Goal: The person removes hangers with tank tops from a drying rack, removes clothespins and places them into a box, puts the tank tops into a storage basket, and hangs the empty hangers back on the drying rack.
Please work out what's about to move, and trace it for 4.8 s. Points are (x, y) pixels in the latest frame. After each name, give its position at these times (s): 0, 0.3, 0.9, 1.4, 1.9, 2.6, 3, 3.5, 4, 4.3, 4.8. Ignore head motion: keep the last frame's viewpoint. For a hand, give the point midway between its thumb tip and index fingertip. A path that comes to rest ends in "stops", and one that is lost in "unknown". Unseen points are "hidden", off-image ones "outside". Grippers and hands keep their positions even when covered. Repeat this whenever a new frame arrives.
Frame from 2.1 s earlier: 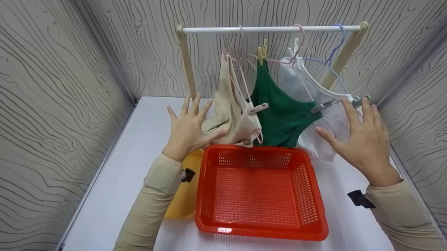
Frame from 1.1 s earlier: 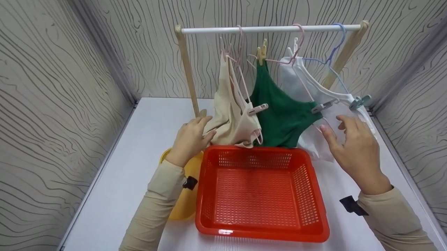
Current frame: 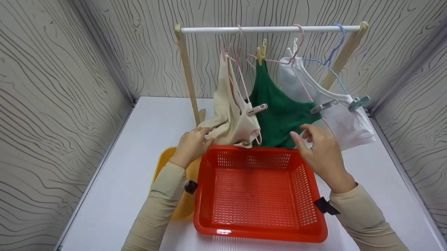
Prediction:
pink clothespin: (224, 52) (224, 52) (224, 52) (224, 52) (224, 52) (224, 52) (224, 52) (224, 52) (222, 53) (217, 53) (210, 56)
pale pinkish-beige clothespin: (257, 109) (257, 109) (257, 109) (257, 109) (257, 109) (257, 109) (257, 109) (257, 109) (258, 110) (265, 108) (271, 104)
left hand: (219, 141) (217, 142) (216, 143) (213, 146) (212, 147) (210, 145) (206, 143) (209, 140) (214, 143) (216, 142) (217, 136)
right hand: (301, 138) (296, 137) (285, 137) (273, 138) (267, 136) (259, 133) (258, 132) (257, 132) (259, 129) (265, 125) (272, 121)

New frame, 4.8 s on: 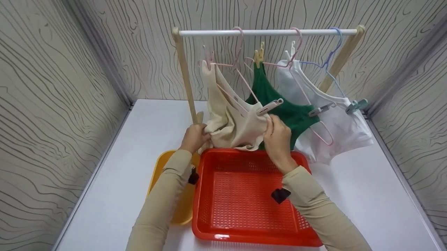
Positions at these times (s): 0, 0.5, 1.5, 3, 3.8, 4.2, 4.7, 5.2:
beige tank top: (233, 122) (237, 122) (243, 121) (253, 135) (256, 149) (259, 155) (259, 159) (259, 161)
pink wire hanger: (239, 75) (242, 71) (248, 69) (258, 80) (259, 92) (259, 99) (263, 102) (261, 108)
pink clothespin: (208, 59) (209, 55) (213, 50) (211, 64) (209, 82) (210, 91) (211, 94) (210, 102)
pale pinkish-beige clothespin: (270, 107) (275, 106) (284, 108) (305, 116) (311, 121) (312, 126) (314, 128) (314, 133)
left hand: (215, 139) (216, 133) (219, 127) (240, 140) (252, 160) (255, 171) (257, 192) (260, 183)
right hand: (270, 124) (276, 122) (288, 123) (310, 130) (316, 137) (317, 142) (319, 145) (320, 148)

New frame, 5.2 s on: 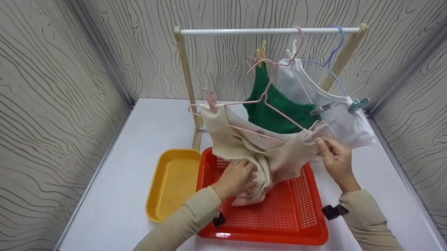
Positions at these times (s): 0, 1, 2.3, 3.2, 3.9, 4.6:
beige tank top: (260, 160) (257, 171) stops
pink wire hanger: (263, 107) (259, 120) (262, 121) (261, 124) stops
pink clothespin: (211, 100) (210, 121) (213, 121) (211, 125) (210, 127) (208, 128)
pale pinkish-beige clothespin: (316, 132) (315, 140) (317, 141) (317, 144) stops
left hand: (262, 182) (254, 187) (223, 145) (212, 129) (215, 128) (217, 131)
right hand: (322, 147) (322, 155) (325, 156) (325, 158) stops

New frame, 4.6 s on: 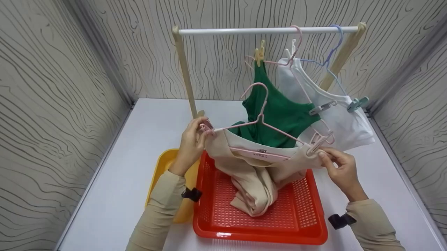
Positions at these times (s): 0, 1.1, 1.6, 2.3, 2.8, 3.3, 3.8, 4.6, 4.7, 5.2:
pink clothespin: (207, 128) (205, 125) (203, 128) (198, 135) (194, 141) (192, 148) (191, 157) (192, 170) stops
left hand: (217, 131) (212, 129) (212, 132) (206, 140) (200, 148) (199, 155) (198, 166) (197, 175) (197, 175) (200, 167)

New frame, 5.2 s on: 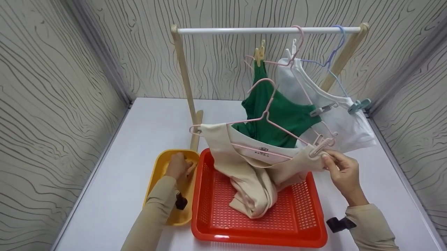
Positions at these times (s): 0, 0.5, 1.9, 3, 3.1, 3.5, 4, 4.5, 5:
beige tank top: (256, 174) (256, 174) (256, 174) (260, 180) (262, 180) (264, 186) (264, 192) (233, 161) (235, 162)
left hand: (198, 168) (198, 162) (223, 160) (273, 160) (276, 159) (290, 158) (308, 152) (317, 146) (323, 148)

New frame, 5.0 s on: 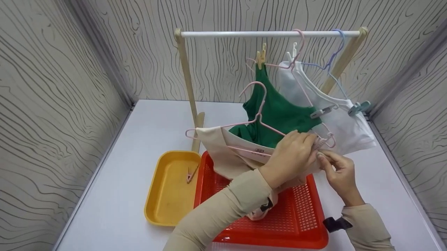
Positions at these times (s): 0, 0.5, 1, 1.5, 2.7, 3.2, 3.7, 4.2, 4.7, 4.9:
beige tank top: (236, 163) (238, 164) (237, 164) (237, 165) (237, 165) (237, 164) (235, 162) (265, 186) (261, 182) (259, 181)
pale pinkish-beige clothespin: (320, 144) (323, 144) (325, 150) (324, 154) (322, 156) (313, 162) (298, 164) (284, 163) (274, 161) (268, 161)
left hand: (323, 150) (327, 150) (328, 157) (327, 164) (329, 164) (322, 164) (310, 164) (296, 164) (285, 165) (279, 164)

